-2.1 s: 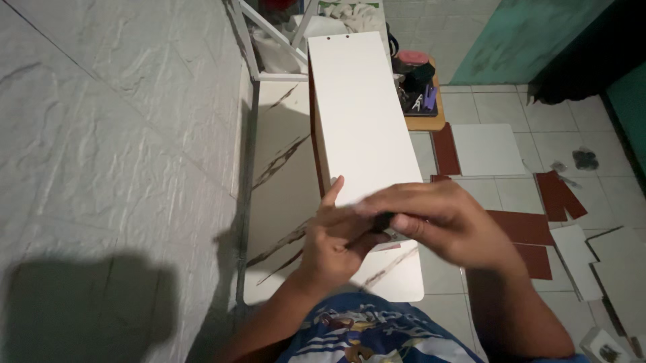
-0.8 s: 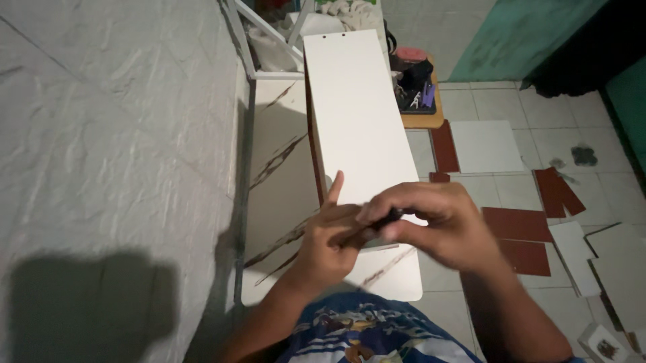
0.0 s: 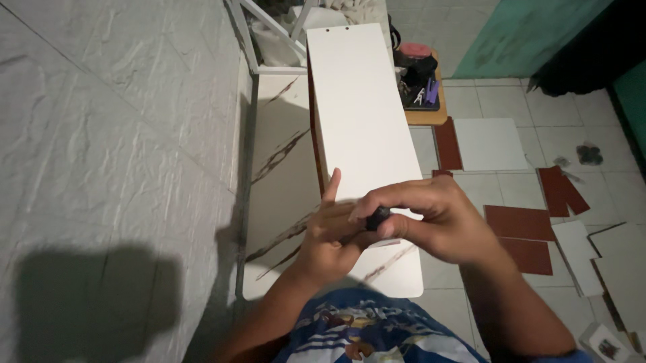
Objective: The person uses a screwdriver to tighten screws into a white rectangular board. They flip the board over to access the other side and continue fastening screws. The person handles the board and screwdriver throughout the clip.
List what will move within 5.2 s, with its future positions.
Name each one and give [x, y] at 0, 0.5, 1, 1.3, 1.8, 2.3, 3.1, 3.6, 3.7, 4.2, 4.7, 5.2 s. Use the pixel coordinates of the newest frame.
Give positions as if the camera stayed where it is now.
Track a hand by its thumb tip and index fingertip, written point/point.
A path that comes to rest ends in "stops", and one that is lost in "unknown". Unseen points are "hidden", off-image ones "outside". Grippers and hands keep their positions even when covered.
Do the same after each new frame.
black-handled screwdriver: [378, 218] [393, 213] [385, 213] [385, 228] [388, 213] [385, 214] [384, 217] [385, 216] [382, 220] [415, 214] stops
left hand: [382, 234]/[382, 220] [387, 241]/[388, 214] [375, 227]/[383, 212] [372, 232]/[372, 233] [386, 231]/[373, 225] [374, 228]/[379, 221] [380, 229]/[382, 210] [379, 232]/[387, 216] [376, 236]/[387, 220] [399, 232]/[408, 210] [401, 235]/[410, 209] [399, 233]/[404, 213]
right hand: [376, 233]/[363, 212] [372, 218]/[383, 197] [390, 227]/[374, 206] [372, 254]/[381, 220] [386, 236]/[371, 210] [390, 230]/[378, 206] [391, 221]/[368, 206] [378, 232]/[374, 204] [373, 238]/[372, 207] [413, 221]/[416, 195] [415, 225]/[416, 201] [409, 226]/[412, 199]

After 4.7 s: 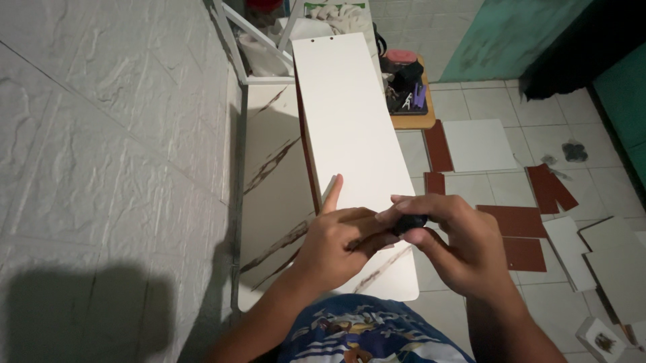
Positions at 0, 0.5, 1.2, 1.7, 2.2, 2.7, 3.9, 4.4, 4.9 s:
black-handled screwdriver: [408, 223] [406, 221] [405, 219] [411, 209] [399, 228] [409, 217] [399, 214] [405, 208] [405, 218]
left hand: [393, 241]/[401, 215] [391, 239]/[396, 218] [388, 236]/[395, 217] [401, 236]/[386, 225] [394, 239]/[395, 226] [384, 236]/[398, 227] [400, 233]/[388, 222] [393, 227]/[395, 220] [398, 238]/[390, 227]
right hand: [406, 230]/[406, 206] [401, 232]/[402, 205] [401, 227]/[399, 199] [391, 208]/[418, 189] [411, 231]/[385, 224] [394, 240]/[408, 208] [383, 230]/[395, 201] [394, 219]/[395, 201] [388, 235]/[395, 207]

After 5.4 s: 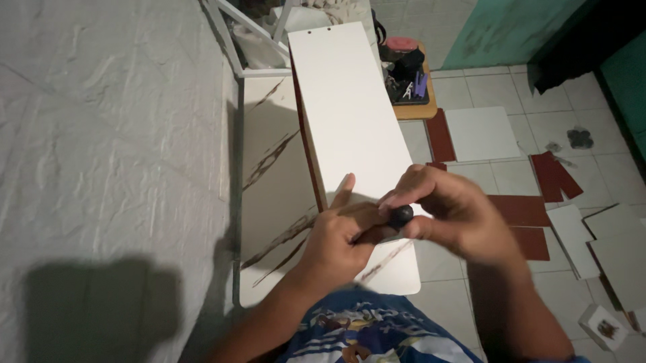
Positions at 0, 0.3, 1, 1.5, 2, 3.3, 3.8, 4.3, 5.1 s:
black-handled screwdriver: [400, 216] [402, 229] [420, 212] [417, 212] [414, 214] [410, 220] [411, 213] [420, 211] [454, 214]
left hand: [382, 230]/[396, 220] [381, 236]/[400, 227] [398, 233]/[399, 224] [394, 241]/[398, 220] [402, 232]/[398, 226] [397, 236]/[397, 223] [395, 231]/[403, 214] [402, 232]/[406, 218] [361, 250]/[356, 248]
right hand: [405, 232]/[395, 207] [384, 249]/[406, 217] [432, 222]/[411, 210] [394, 227]/[427, 203] [421, 212]/[400, 215] [421, 224]/[394, 212] [415, 226]/[403, 202] [410, 225]/[424, 199] [474, 221]/[468, 188]

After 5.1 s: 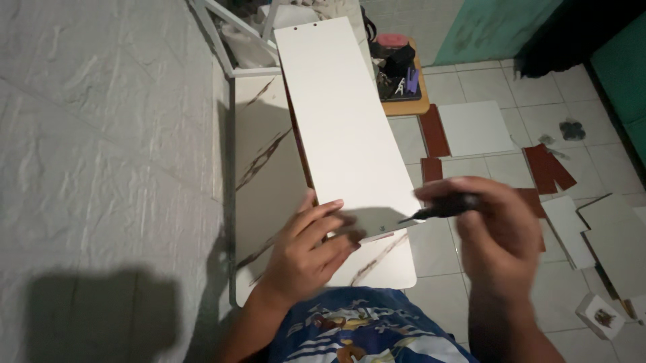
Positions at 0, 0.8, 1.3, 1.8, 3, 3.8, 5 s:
black-handled screwdriver: [442, 208] [382, 219] [378, 224] [371, 216] [407, 213] [397, 207] [427, 201]
right hand: [462, 214]/[456, 181] [393, 223]/[377, 203] [388, 230]/[371, 211] [366, 228]/[368, 203] [412, 216]/[400, 195] [400, 205]/[392, 196] [435, 201]/[431, 173]

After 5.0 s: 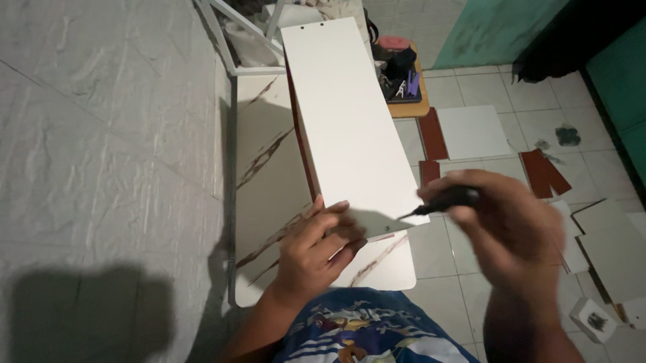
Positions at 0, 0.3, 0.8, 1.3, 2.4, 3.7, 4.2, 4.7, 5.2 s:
black-handled screwdriver: [442, 202] [420, 214] [418, 214] [413, 217] [402, 224] [381, 234] [387, 217] [349, 167] [348, 121]
right hand: [451, 202]/[447, 174] [430, 217]/[411, 194] [427, 219]/[410, 193] [405, 231]/[404, 208] [402, 235]/[395, 207] [390, 247]/[364, 222] [376, 237]/[377, 209] [360, 227]/[381, 232] [352, 174]/[345, 152]

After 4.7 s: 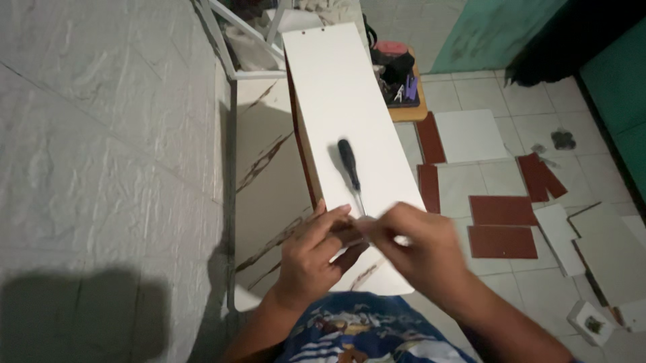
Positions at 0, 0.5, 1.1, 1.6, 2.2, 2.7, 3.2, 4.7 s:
black-handled screwdriver: [350, 169] [350, 124] [340, 156] [395, 213] [390, 225] [390, 230] [385, 232] [393, 218]
right hand: [361, 228]/[382, 234] [353, 176]/[346, 154] [339, 169]/[343, 151] [400, 226]/[392, 194] [393, 236]/[382, 212] [396, 238]/[387, 216] [397, 238]/[387, 216] [372, 228]/[393, 208]

